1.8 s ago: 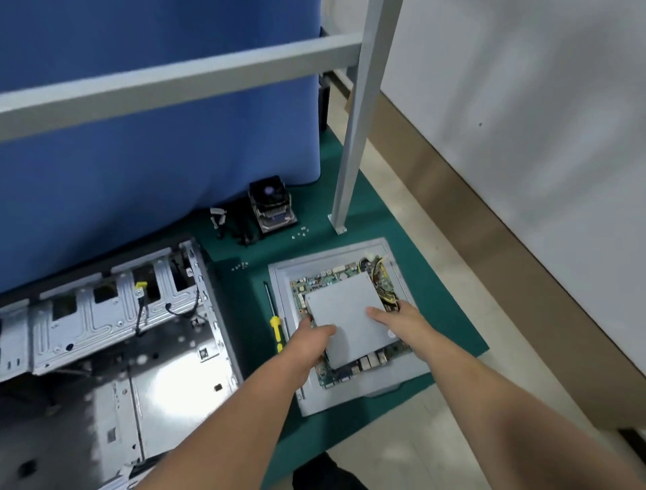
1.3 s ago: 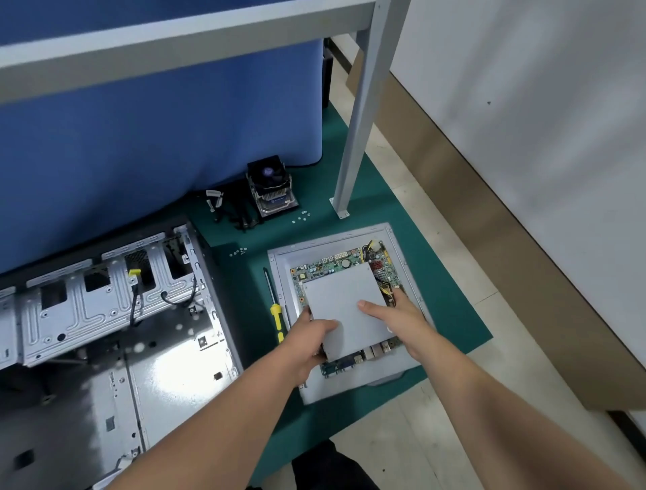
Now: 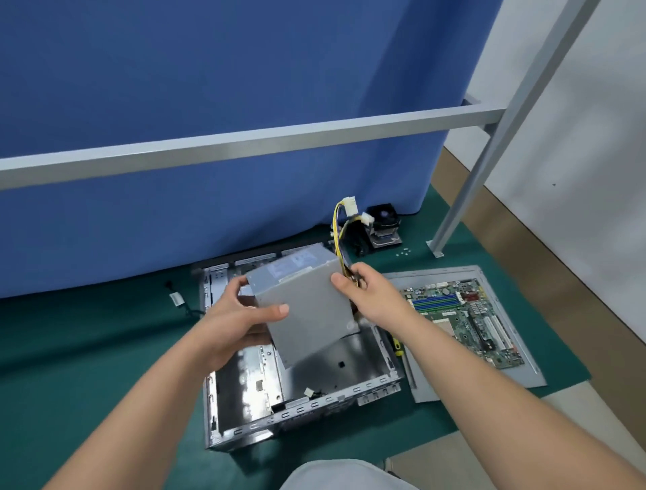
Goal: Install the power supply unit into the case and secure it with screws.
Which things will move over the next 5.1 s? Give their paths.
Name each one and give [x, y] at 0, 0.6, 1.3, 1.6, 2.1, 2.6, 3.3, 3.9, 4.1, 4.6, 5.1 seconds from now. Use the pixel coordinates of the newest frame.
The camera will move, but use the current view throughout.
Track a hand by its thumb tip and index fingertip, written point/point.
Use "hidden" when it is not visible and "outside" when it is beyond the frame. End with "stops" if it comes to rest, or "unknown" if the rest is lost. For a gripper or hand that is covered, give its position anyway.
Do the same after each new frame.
grey power supply unit with cables: [303, 303] [296, 340] [296, 346] [293, 351] [292, 350] [294, 352] [261, 351] [235, 362] stops
left hand: [290, 318]/[265, 283] [295, 369]/[262, 326] [292, 386]/[272, 340] [285, 371]/[264, 336] [246, 330]/[254, 324] [220, 317]/[213, 293] [213, 316]/[214, 297] stops
right hand: [331, 276]/[339, 282] [330, 302]/[335, 317] [314, 328]/[330, 326] [311, 328]/[325, 324] [263, 371]/[319, 319] [270, 373]/[314, 334] [273, 397]/[268, 338] [255, 403]/[242, 348] [246, 409]/[239, 350] [225, 383]/[233, 345] [223, 345]/[236, 342]

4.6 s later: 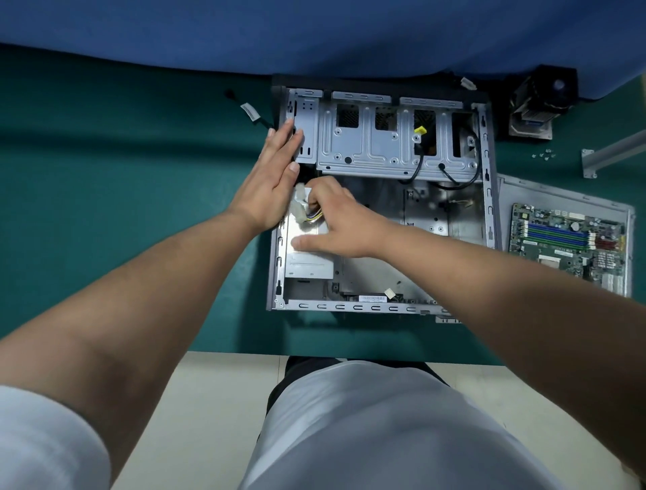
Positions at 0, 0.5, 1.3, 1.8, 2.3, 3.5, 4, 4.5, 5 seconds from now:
grey power supply unit with cables: [310, 234] [310, 233] [311, 253] stops
left hand: [295, 164]/[298, 137] [296, 163]/[298, 136] [293, 164]/[298, 136] [293, 165]/[299, 136] [294, 165]/[299, 136] [294, 160]/[300, 131] [312, 148]/[309, 132] [507, 140]/[512, 116] [489, 140]/[491, 122]
right hand: [296, 251]/[309, 209] [299, 206]/[309, 203] [313, 211]/[314, 224] [298, 225]/[308, 225] [299, 222]/[307, 221] [298, 208]/[310, 213] [374, 212]/[371, 212] [569, 176]/[563, 175] [544, 159]/[537, 154]

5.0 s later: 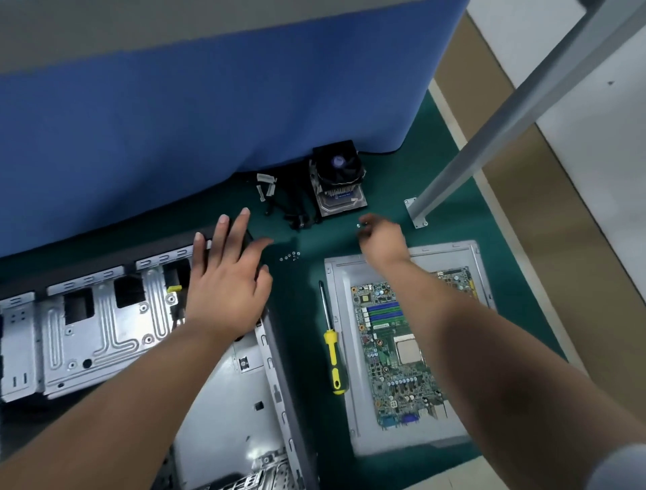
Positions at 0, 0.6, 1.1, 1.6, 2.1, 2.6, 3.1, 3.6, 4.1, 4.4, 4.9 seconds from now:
yellow and green screwdriver: [331, 337] [331, 337] [331, 337] [331, 337] [331, 337] [331, 340] [326, 327] outside outside outside outside
small silver screw: hidden hidden [294, 327] [281, 365] [270, 361] [227, 401] [171, 453] outside outside outside outside
left hand: [260, 268]/[265, 240] [265, 267]/[267, 242] [291, 333]/[298, 325] [278, 371]/[275, 377] [264, 361]/[268, 364] [238, 372]/[243, 366] [218, 375]/[219, 367] outside outside outside outside
right hand: [366, 231]/[361, 225] [343, 247]/[338, 248] [294, 326]/[303, 317] [289, 361]/[286, 354] [291, 356]/[280, 340] [328, 367]/[342, 344] [330, 351]/[321, 342] outside outside outside outside

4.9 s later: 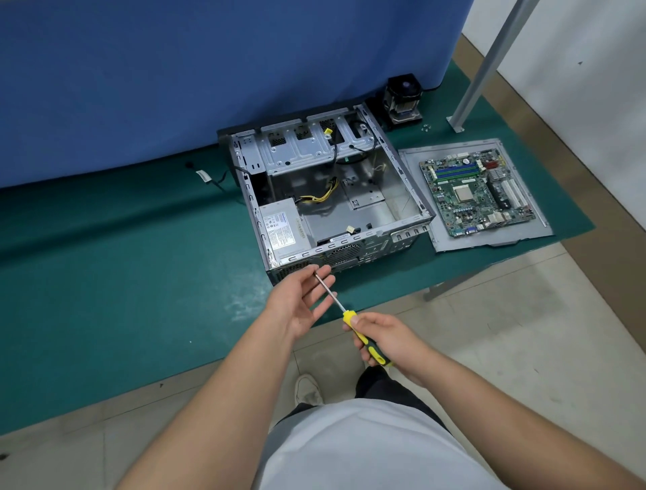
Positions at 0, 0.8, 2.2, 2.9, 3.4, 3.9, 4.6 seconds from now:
yellow and green screwdriver: [350, 318] [336, 314] stops
left hand: [315, 269]/[320, 268] [315, 263]/[320, 264] [295, 261]/[296, 227] [326, 279]/[319, 281] [327, 288]/[326, 280] [324, 293]/[327, 281] [328, 290]/[332, 280]
right hand: [351, 319]/[345, 332] [337, 315]/[328, 326] [327, 313]/[338, 320] [329, 311]/[328, 323] [338, 314]/[325, 331] [321, 323]/[337, 327] [342, 311]/[327, 326]

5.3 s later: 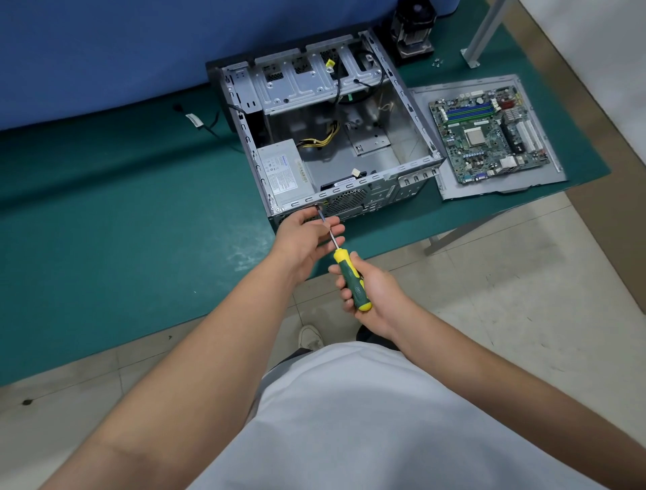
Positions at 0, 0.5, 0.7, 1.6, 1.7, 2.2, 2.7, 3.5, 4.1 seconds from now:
yellow and green screwdriver: [341, 256] [340, 255] [342, 255] [341, 256] [341, 255] [348, 241] [460, 91] [449, 61] [449, 60]
left hand: [327, 230]/[319, 216] [331, 231]/[319, 216] [330, 232]/[319, 216] [330, 224]/[318, 215] [330, 225]/[317, 215] [336, 204]/[323, 193] [382, 80]/[385, 64] [364, 70]/[360, 47] [363, 70]/[360, 45]
right hand: [344, 252]/[332, 271] [346, 249]/[330, 268] [329, 260]/[347, 265] [329, 256]/[342, 264] [327, 256]/[345, 266] [337, 238]/[346, 251] [437, 95]/[436, 106] [440, 61]/[438, 63] [442, 61]/[441, 66]

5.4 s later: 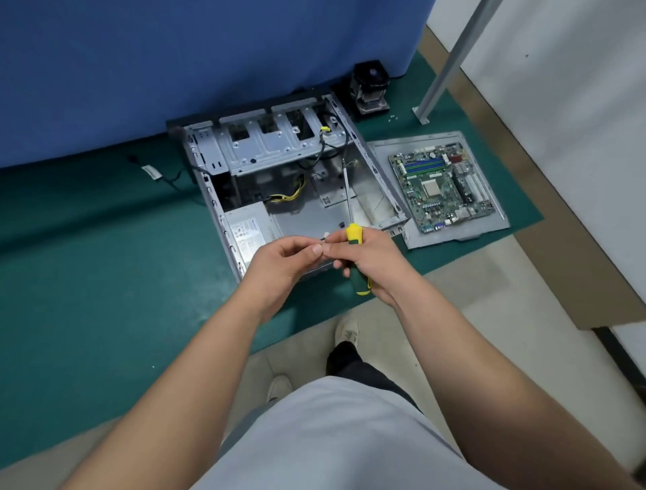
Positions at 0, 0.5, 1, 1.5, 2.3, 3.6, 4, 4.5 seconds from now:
yellow and green screwdriver: [354, 234] [331, 300] [341, 299] [338, 310] [318, 329] [287, 344] stops
small silver screw: [321, 245] [285, 250] [273, 275] [272, 288] [263, 302] [258, 292] stops
left hand: [317, 251]/[320, 248] [279, 253]/[285, 245] [276, 274]/[281, 264] [275, 284]/[280, 279] [264, 297]/[270, 294] [265, 305]/[260, 293] stops
right hand: [321, 250]/[327, 244] [330, 311]/[326, 301] [366, 310]/[367, 302] [364, 318]/[365, 308] [340, 339]/[342, 333] [298, 363]/[292, 363] stops

